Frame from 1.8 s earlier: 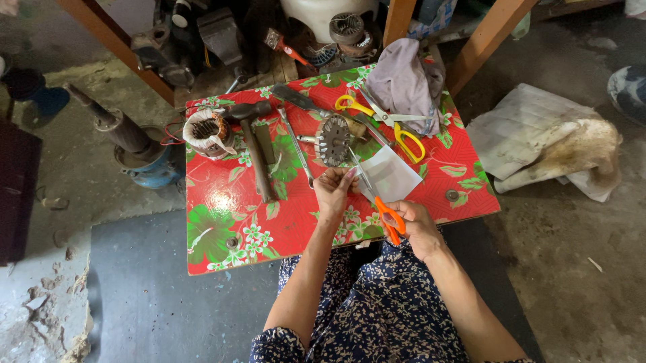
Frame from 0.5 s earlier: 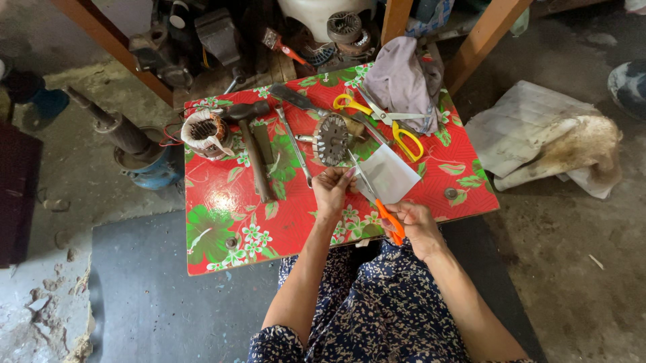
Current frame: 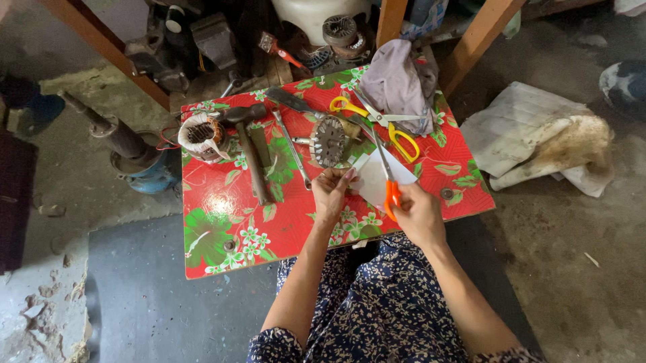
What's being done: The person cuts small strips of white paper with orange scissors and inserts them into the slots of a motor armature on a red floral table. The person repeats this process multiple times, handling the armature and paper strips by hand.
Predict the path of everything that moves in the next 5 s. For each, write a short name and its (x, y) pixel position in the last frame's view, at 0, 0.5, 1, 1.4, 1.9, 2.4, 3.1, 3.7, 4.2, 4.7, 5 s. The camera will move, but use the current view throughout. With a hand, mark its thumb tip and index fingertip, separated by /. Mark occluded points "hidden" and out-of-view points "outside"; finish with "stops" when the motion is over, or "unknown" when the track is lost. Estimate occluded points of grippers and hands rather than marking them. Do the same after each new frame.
orange-handled scissors: (390, 182) (380, 180) (377, 190) stops
small white paper piece: (348, 175) (353, 177) (353, 176) (355, 173) (363, 167) (360, 169) (357, 172) (352, 158) (322, 132) (316, 137) (313, 137)
left hand: (350, 173)/(351, 173) (357, 175)/(350, 166) (356, 180)/(346, 156) (361, 177)/(347, 154) (364, 178)/(359, 167) (359, 175)/(357, 166) (354, 172)/(355, 168) (338, 172)/(335, 165) (334, 159)/(307, 142) (331, 153)/(308, 145) (328, 155)/(309, 144)
right hand: (388, 206)/(395, 191) (372, 185)/(377, 173) (369, 175)/(366, 174) (366, 165)/(368, 163) (367, 165)/(367, 165) (366, 170)/(364, 168) (360, 179)/(358, 169) (357, 161)/(355, 159) (327, 131)/(325, 130) (318, 133)/(322, 132) (319, 133)/(320, 132)

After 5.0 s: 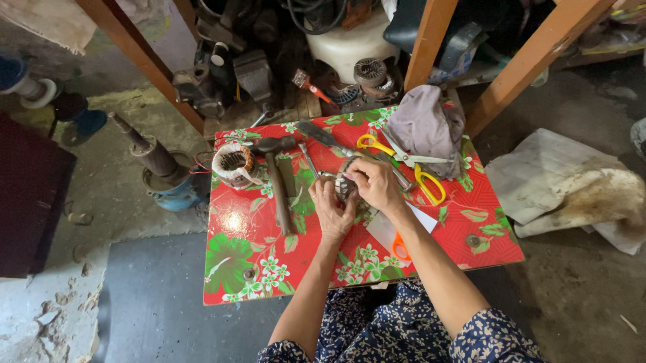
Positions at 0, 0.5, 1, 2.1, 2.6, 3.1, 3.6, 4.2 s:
left hand: (356, 193)/(338, 181) (355, 194)/(342, 184) (352, 194)/(341, 181) (354, 190)/(342, 184) (353, 194)/(342, 185) (350, 186)/(338, 166) stops
right hand: (349, 172)/(351, 171) (349, 171)/(353, 173) (353, 175)/(351, 172) (349, 178)/(351, 169) (356, 187)/(358, 167) stops

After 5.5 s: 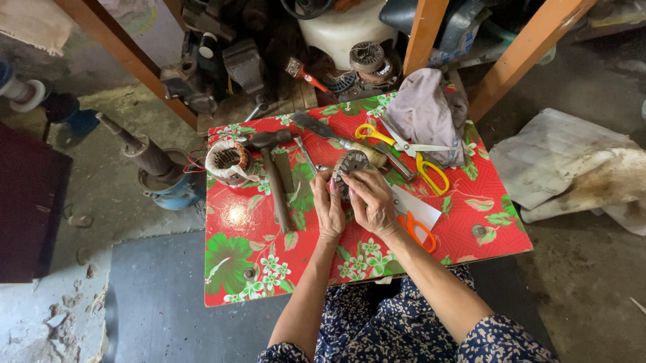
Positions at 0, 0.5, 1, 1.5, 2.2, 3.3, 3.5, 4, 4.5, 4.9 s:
left hand: (334, 181)/(336, 173) (334, 181)/(334, 170) (336, 181)/(335, 172) (335, 183)/(332, 170) (335, 181)/(334, 169) (348, 172)/(334, 167) stops

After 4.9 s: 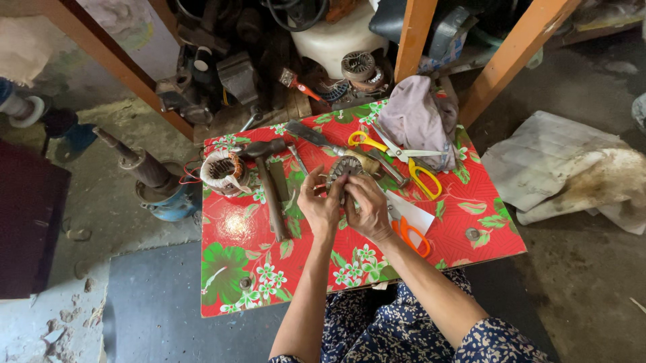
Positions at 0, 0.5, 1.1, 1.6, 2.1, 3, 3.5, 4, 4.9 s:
left hand: (341, 178)/(323, 168) (311, 179)/(315, 174) (335, 187)/(324, 169) (339, 183)/(327, 171) (336, 184)/(327, 172) (336, 184)/(326, 174) (325, 191)/(301, 179) (374, 211)/(367, 208) (376, 204)/(364, 204)
right hand: (349, 197)/(346, 184) (351, 191)/(352, 185) (349, 195)/(349, 189) (349, 196)/(349, 187) (345, 182)/(346, 174) (346, 174)/(348, 174) (400, 184)/(400, 178) (399, 206)/(401, 199) (395, 237)/(405, 221)

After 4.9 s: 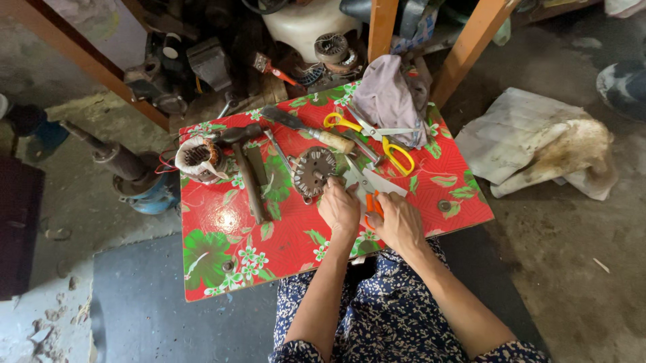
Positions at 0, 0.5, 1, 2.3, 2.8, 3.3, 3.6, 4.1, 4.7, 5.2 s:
left hand: (351, 184)/(340, 185) (348, 184)/(343, 186) (350, 186)/(346, 188) (339, 188)/(340, 185) stops
right hand: (370, 215)/(379, 199) (367, 212)/(381, 199) (375, 214)/(384, 199) (366, 168)/(372, 163) (369, 168)/(374, 165) (357, 180)/(350, 177) (353, 183)/(347, 173) (355, 185)/(353, 175) (359, 185)/(365, 172) (352, 190)/(350, 188)

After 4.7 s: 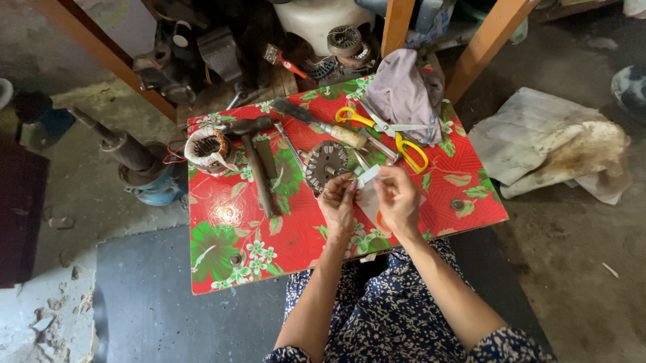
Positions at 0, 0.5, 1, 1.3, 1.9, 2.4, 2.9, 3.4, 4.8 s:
left hand: (354, 183)/(351, 174) (355, 182)/(353, 175) (359, 184)/(361, 185) stops
right hand: (373, 180)/(378, 167) (364, 185)/(362, 183) (366, 184)/(364, 183) (365, 186)/(363, 185) (367, 182)/(368, 187) (364, 181)/(366, 187) (369, 181)/(382, 173) (367, 181)/(379, 172) (366, 184)/(367, 181)

